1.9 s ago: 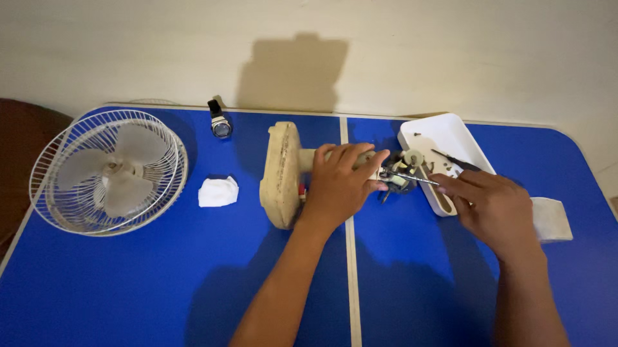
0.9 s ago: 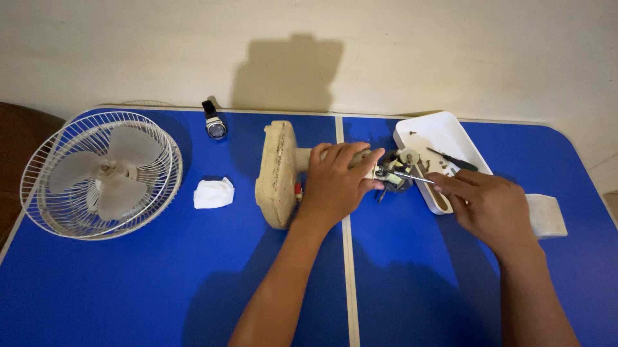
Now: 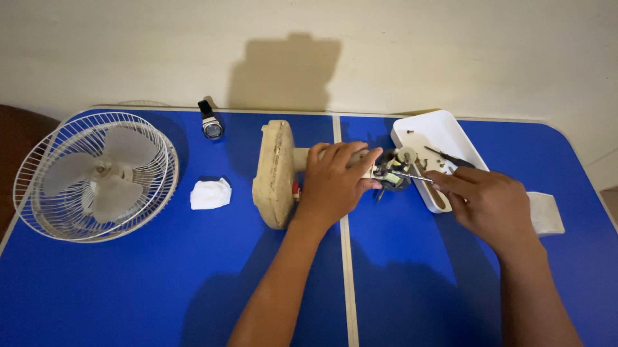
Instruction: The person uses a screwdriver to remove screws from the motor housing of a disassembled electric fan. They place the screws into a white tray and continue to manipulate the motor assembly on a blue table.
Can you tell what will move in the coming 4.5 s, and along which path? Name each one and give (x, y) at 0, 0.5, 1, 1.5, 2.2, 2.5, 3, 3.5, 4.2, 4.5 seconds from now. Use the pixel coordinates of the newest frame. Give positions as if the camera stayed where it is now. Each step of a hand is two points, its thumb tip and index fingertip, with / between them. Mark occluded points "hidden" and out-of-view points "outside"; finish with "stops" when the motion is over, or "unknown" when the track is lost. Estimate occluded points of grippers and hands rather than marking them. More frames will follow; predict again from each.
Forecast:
red and black screwdriver: (433, 180) (433, 183) (437, 183) (440, 178) (447, 177) (453, 177) (447, 188) (445, 182) (449, 188) (435, 190)
right hand: (440, 186)/(428, 174) (431, 188)/(427, 175) (413, 183)/(418, 181) (416, 176)/(419, 172) (426, 185)/(415, 169) (416, 179)/(422, 172) (416, 187)/(416, 181) (416, 183)/(419, 177) (432, 193)/(419, 175) (414, 192)/(415, 188)

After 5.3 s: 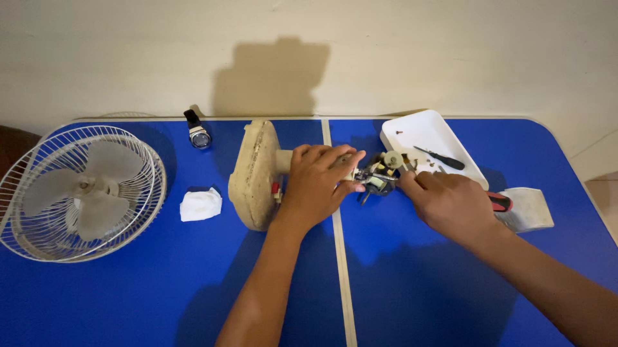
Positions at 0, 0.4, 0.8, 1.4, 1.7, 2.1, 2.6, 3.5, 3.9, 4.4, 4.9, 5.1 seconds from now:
red and black screwdriver: (438, 188) (423, 190) (441, 188) (422, 195) (437, 190) (442, 185) (427, 192) (435, 190) (432, 191) (433, 185) (442, 186) (440, 188)
right hand: (415, 187)/(412, 181) (402, 191)/(403, 194) (417, 190)/(405, 174) (401, 190)/(403, 198) (406, 187)/(406, 180) (417, 191)/(405, 177) (398, 194)/(406, 186) (397, 187)/(398, 180) (394, 188)/(400, 185) (397, 189)/(399, 179) (399, 186)/(406, 182) (396, 189)/(395, 180)

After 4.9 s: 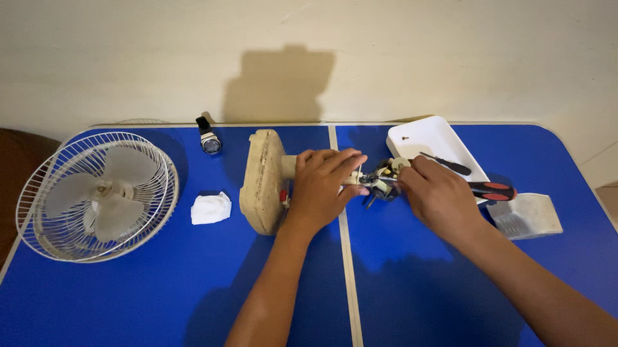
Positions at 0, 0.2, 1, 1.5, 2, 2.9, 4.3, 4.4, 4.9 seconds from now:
red and black screwdriver: (444, 186) (442, 188) (440, 188) (428, 199) hidden hidden (418, 219) stops
fan motor assembly: (387, 179) (387, 180) (388, 180) (386, 180) (388, 179) (384, 178) (380, 163) stops
left hand: (367, 193)/(362, 159) (368, 192)/(362, 158) (369, 192)/(362, 158) (369, 189)/(363, 156) (366, 188)/(361, 153) (332, 174)/(329, 152) (335, 190)/(336, 182) (336, 190)/(336, 180) (329, 198)/(339, 192)
right hand: (401, 187)/(408, 182) (398, 189)/(397, 180) (395, 186)/(397, 178) (389, 186)/(397, 180) (398, 193)/(402, 184) (381, 195)/(390, 172) (367, 205)/(359, 189) (367, 205)/(357, 189) (369, 205)/(367, 192)

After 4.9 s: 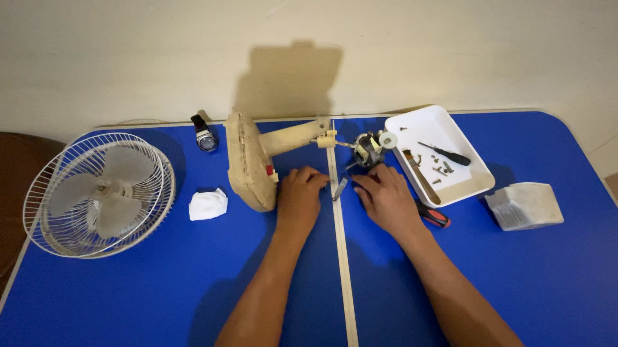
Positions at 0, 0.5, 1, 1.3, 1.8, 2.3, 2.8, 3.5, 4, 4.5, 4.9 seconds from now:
small dark screw: hidden hidden hidden (334, 180) (353, 175) (358, 178) (446, 159) (440, 155) hidden hidden hidden
left hand: (319, 185)/(328, 179) (315, 192)/(327, 183) (330, 193)/(327, 187) (332, 179)/(328, 175) (349, 178)/(346, 172) (356, 179)/(354, 172) (411, 177)/(414, 165) (425, 179)/(422, 165) (422, 179)/(420, 169) stops
right hand: (357, 191)/(355, 178) (356, 193)/(353, 181) (356, 194)/(353, 182) (356, 193)/(352, 180) (360, 183)/(357, 174) (362, 185)/(363, 178) (448, 156)/(451, 153) (446, 159)/(446, 150) (439, 166)/(440, 155) (428, 168)/(432, 161) (428, 162)/(431, 157)

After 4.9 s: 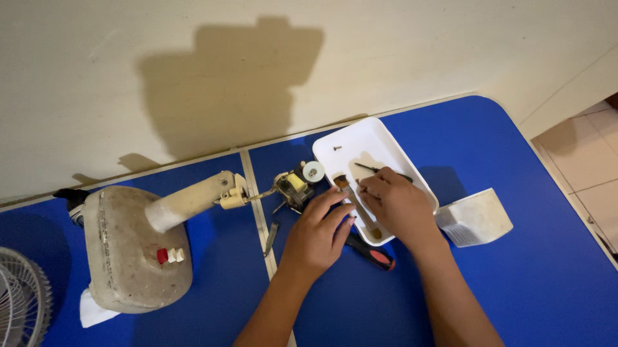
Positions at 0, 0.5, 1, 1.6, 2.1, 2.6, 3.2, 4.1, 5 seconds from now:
flat metal link bar: (270, 238) (270, 238) (271, 235) (273, 231) (240, 219) (210, 207) (211, 205) (210, 203) (260, 206)
small metal screw: (358, 183) (366, 187) (329, 205) (298, 223) (285, 215) (229, 182) (219, 188) (237, 185) (266, 208)
left hand: (353, 220)/(352, 206) (349, 221)/(350, 207) (284, 237)/(279, 220) (268, 239)/(266, 231) (239, 226)/(231, 214) (210, 216)/(200, 204) (212, 214)/(200, 199) (210, 214)/(197, 198) (252, 229)/(243, 206)
right hand: (362, 194)/(365, 187) (370, 194)/(369, 184) (335, 212)/(334, 204) (308, 226)/(303, 216) (291, 217)/(289, 208) (236, 179)/(233, 172) (236, 186)/(220, 181) (244, 180)/(237, 176) (279, 209)/(272, 200)

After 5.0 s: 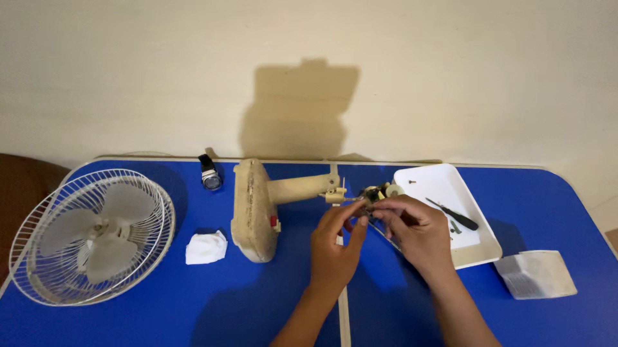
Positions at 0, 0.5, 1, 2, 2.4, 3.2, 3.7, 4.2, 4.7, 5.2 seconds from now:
flat metal link bar: (365, 208) (365, 209) (363, 206) (369, 208) (367, 207) (372, 209) (367, 208) (362, 199) (360, 181) (352, 176)
left hand: (366, 221)/(363, 201) (359, 213)/(359, 205) (355, 213)/(356, 205) (358, 206)/(360, 202) (353, 206)/(357, 202) (347, 207)/(353, 205) (360, 208)/(361, 203) (350, 205)/(350, 198) (338, 194)/(334, 181) (343, 198)/(333, 181)
right hand: (382, 214)/(378, 205) (376, 211)/(372, 204) (366, 218)/(372, 200) (378, 219)/(376, 210) (379, 218)/(380, 205) (380, 220)/(383, 206) (373, 212)/(372, 205) (374, 206)/(375, 200) (362, 181)/(364, 170) (357, 175)/(358, 167)

